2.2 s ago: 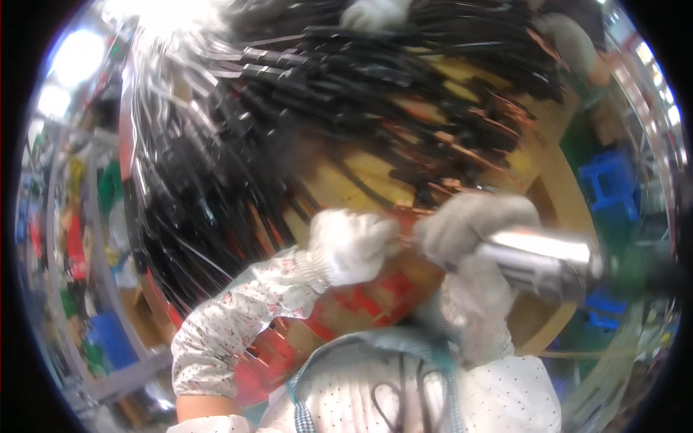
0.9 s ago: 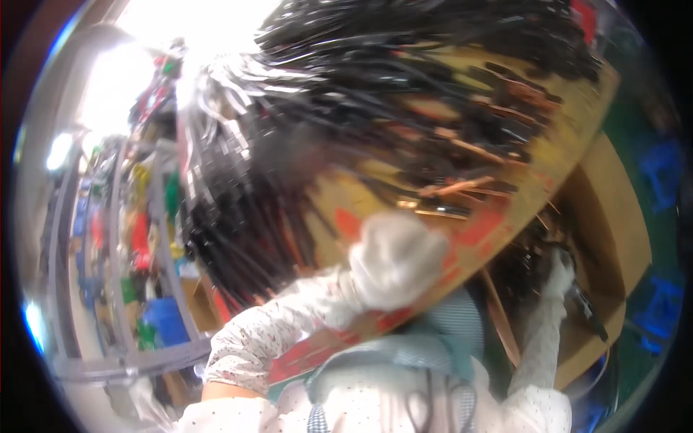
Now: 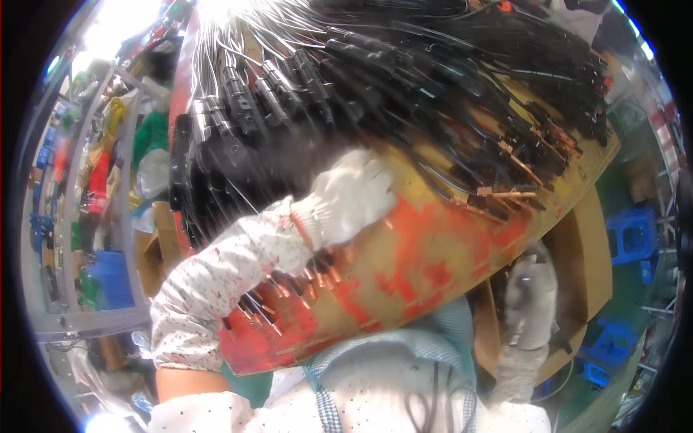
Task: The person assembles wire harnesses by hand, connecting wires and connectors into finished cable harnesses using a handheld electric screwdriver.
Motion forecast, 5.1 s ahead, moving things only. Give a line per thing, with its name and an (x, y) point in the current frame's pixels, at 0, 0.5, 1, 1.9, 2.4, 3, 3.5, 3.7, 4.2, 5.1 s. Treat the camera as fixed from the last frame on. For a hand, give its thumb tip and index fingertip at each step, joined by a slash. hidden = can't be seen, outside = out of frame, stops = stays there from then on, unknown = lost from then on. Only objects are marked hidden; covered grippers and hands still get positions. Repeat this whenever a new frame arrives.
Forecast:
silver power screwdriver with cord: (551, 315) (551, 315) (551, 315) (551, 315) (551, 315) (551, 315) (551, 315) (557, 327) (589, 307) (393, 64)
copper clamp with black lever: (533, 263) (460, 259) (431, 234) (419, 233) (403, 218) (392, 212) (417, 221) (414, 216) (424, 209) (427, 210)
black cable with stripped end: (381, 216) (401, 218) (406, 213) (402, 219) (388, 215) (381, 208) (373, 206) (369, 204) (381, 200) hidden
left hand: (370, 212)/(378, 201) (381, 228)/(392, 218) (396, 221)/(400, 214) (392, 220)/(389, 223) (380, 224)/(387, 212) (365, 223)/(375, 215) (386, 225)/(396, 198) (383, 221)/(389, 199) (395, 213)/(400, 196) (411, 217)/(407, 204)
right hand: (535, 263)/(530, 242) (447, 268)/(458, 242) (426, 253)/(431, 223) (418, 246)/(419, 222) (402, 235)/(408, 209) (385, 229)/(402, 220) (543, 301)/(540, 297) (549, 297)/(542, 296) (599, 302)/(597, 291) (468, 218)/(509, 166)

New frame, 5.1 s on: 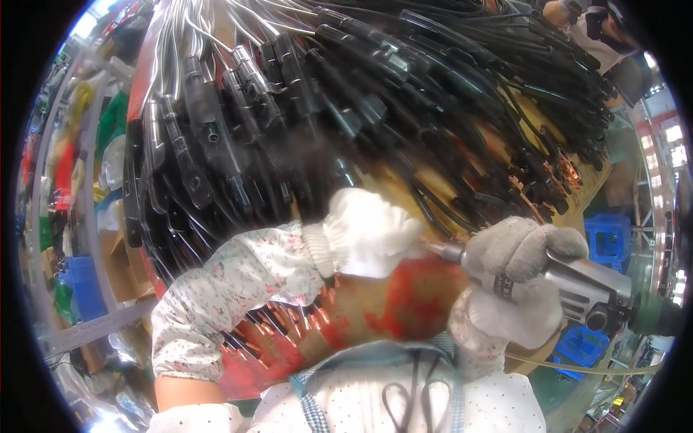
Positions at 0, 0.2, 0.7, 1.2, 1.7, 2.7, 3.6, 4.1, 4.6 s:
silver power screwdriver with cord: (574, 287) (581, 287) (574, 305) (586, 331) (569, 342) (505, 320) (519, 319) (531, 319) (531, 319)
copper clamp with black lever: (427, 246) (429, 247) (430, 247) (434, 245) (424, 234) (433, 220) (469, 235) stops
black cable with stripped end: hidden hidden hidden hidden (396, 229) (432, 211) hidden hidden (427, 212)
copper clamp with black lever: hidden hidden hidden hidden hidden hidden (550, 307) (448, 289) (434, 270)
black cable with stripped end: hidden hidden hidden hidden hidden hidden hidden (418, 231) (418, 257)
left hand: (406, 248)/(403, 234) (408, 249)/(402, 235) (411, 248)/(405, 234) (404, 238)/(407, 230) (405, 235)/(407, 219) (418, 217)/(431, 199) (383, 281)/(405, 271) (387, 240)/(386, 240) (394, 257)/(424, 246)
right hand: (485, 289)/(545, 254) (522, 296)/(569, 227) (493, 294)/(522, 289) (515, 289)/(505, 282) (555, 324)/(560, 313) (488, 304)/(496, 294) (550, 303)/(553, 295) (439, 295)/(453, 282) (433, 290)/(448, 270)

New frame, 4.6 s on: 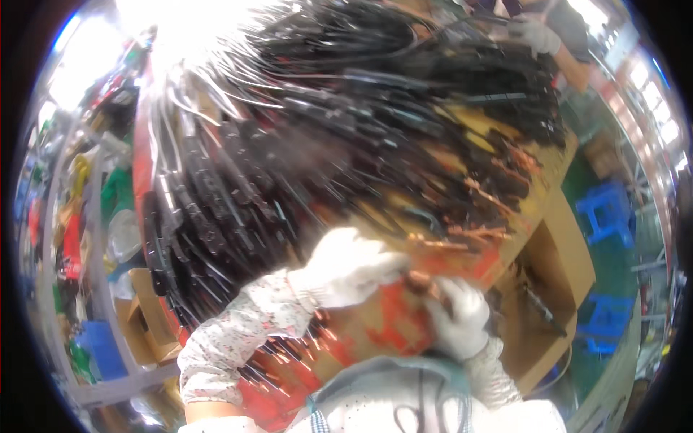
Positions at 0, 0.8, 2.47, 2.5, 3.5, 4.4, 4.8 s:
silver power screwdriver with cord: (539, 305) (539, 305) (539, 305) (539, 305) (539, 305) (539, 305) (543, 321)
copper clamp with black lever: (423, 284) (402, 309) (407, 286) (407, 287) (401, 286) (414, 285) (427, 272)
black cable with stripped end: (402, 273) (392, 287) (389, 275) (387, 275) (389, 287) (378, 279) (389, 270)
left hand: (382, 277)/(404, 262) (393, 288)/(400, 280) (392, 283)/(379, 287) (388, 280)/(374, 284) (381, 282)/(377, 282) (387, 290)/(390, 274) (406, 280)/(401, 267)
right hand: (427, 302)/(435, 280) (410, 289)/(412, 276) (401, 298)/(400, 274) (402, 298)/(401, 274) (395, 293)/(398, 273) (533, 302)/(529, 299) (537, 304)/(531, 304)

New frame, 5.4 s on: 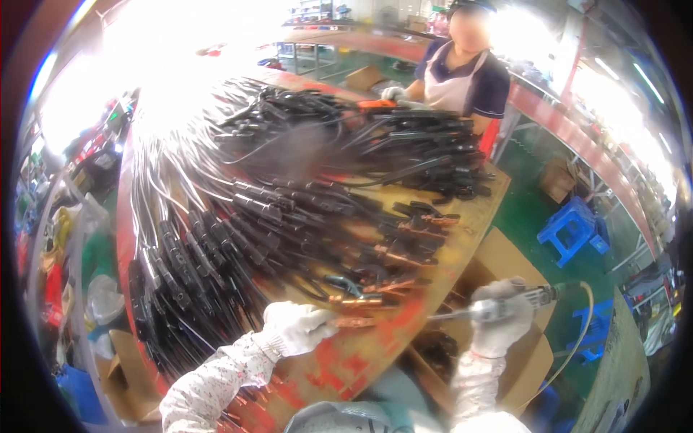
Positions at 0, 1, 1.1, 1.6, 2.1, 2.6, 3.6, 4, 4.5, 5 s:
silver power screwdriver with cord: (509, 305) (392, 348) (398, 353) (420, 346) (388, 297) (375, 292) (398, 304) (436, 298) (512, 345) (491, 343)
copper clamp with black lever: (351, 322) (352, 323) (353, 322) (352, 327) (352, 318) (349, 324) (350, 327) (351, 321) (393, 270) (395, 269)
black cable with stripped end: (322, 324) (329, 324) (330, 323) (325, 330) (333, 322) hidden hidden hidden (363, 269) (365, 266)
left hand: (332, 328)/(329, 320) (338, 329)/(334, 322) (338, 328)/(335, 321) (335, 331)/(331, 322) (333, 327)/(332, 319) (331, 335)/(333, 324) (329, 334)/(333, 325) (330, 329)/(336, 321) (369, 275)/(369, 260) (366, 272)/(369, 248)
right hand: (523, 298)/(521, 281) (356, 346)/(366, 318) (365, 347)/(367, 336) (380, 341)/(385, 331) (396, 306)/(403, 267) (372, 309)/(392, 280) (361, 310)/(379, 328) (410, 309)/(409, 281) (524, 334)/(517, 338) (450, 336)/(452, 335)

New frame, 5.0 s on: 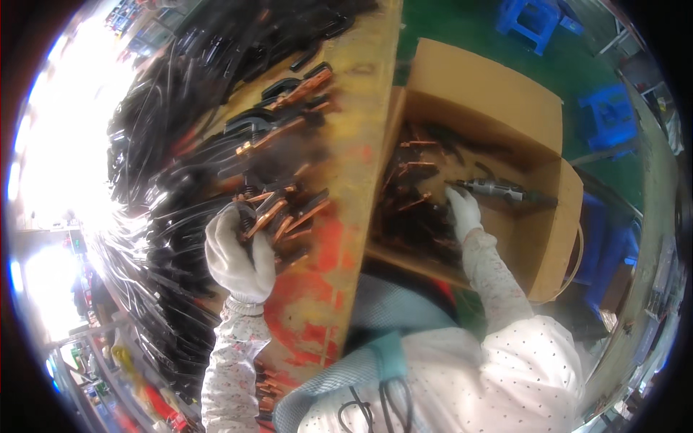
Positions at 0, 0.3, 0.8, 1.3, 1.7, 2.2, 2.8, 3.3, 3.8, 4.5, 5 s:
copper clamp with black lever: hidden hidden (462, 178) (321, 302) (294, 307) (285, 315) (277, 315) (278, 316) (275, 321) (285, 309) (276, 295)
black cable with stripped end: hidden hidden hidden (249, 290) (270, 313) (268, 323) (263, 317) (269, 318) (264, 326) (256, 323) (245, 318)
left hand: (254, 232)/(233, 206) (288, 267)/(278, 251) (273, 337)/(267, 326) (254, 307)/(246, 310) (265, 320)/(263, 308) (263, 329)/(265, 320) (260, 322)/(269, 319) (267, 327)/(260, 322) (268, 331)/(252, 337) (267, 323)/(261, 307) (259, 318)/(249, 300)
right hand: (445, 193)/(449, 188) (420, 194)/(428, 187) (472, 166)/(462, 160) (319, 308)/(303, 291) (306, 316)/(281, 294) (293, 324)/(269, 308) (290, 313)/(267, 304) (289, 318)/(266, 304) (291, 318)/(265, 305) (436, 219)/(435, 208) (491, 166)/(486, 168)

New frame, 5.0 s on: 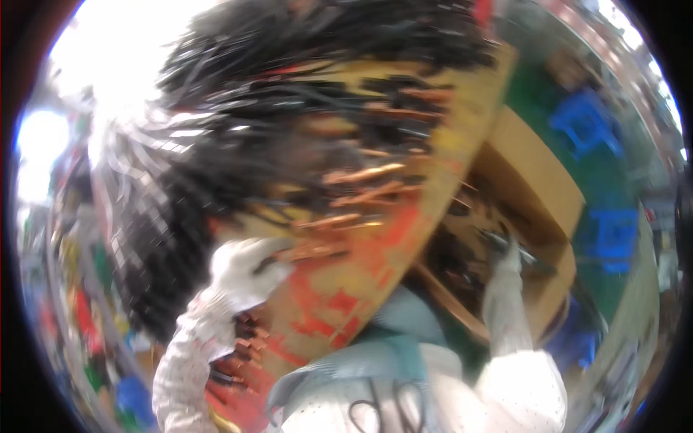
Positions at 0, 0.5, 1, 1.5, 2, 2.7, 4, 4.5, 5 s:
silver power screwdriver with cord: (515, 251) (505, 218) (343, 220) (346, 235) (311, 247) (530, 240) (497, 242) hidden hidden
copper clamp with black lever: (314, 252) (311, 249) (299, 253) (298, 253) (300, 253) (311, 259) (324, 211) (318, 233) (318, 233)
black cable with stripped end: (267, 262) (289, 254) hidden hidden hidden (284, 255) (304, 223) (284, 223) hidden
copper clamp with black lever: hidden hidden hidden hidden hidden hidden hidden (480, 215) (340, 276)
left hand: (284, 268)/(282, 246) (298, 256)/(299, 241) (311, 260)/(299, 256) (317, 263)/(304, 260) (314, 265)/(309, 262) (286, 254)/(294, 240) (324, 218)/(306, 203) (280, 286)/(278, 259) (269, 246)/(265, 246)
right hand: (502, 229)/(497, 229) (523, 215)/(517, 147) (315, 236)/(328, 169) (321, 261)/(312, 232) (295, 256)/(303, 253) (538, 221)/(536, 212) (463, 205)/(468, 197) (501, 199)/(478, 198) (329, 282)/(330, 270)

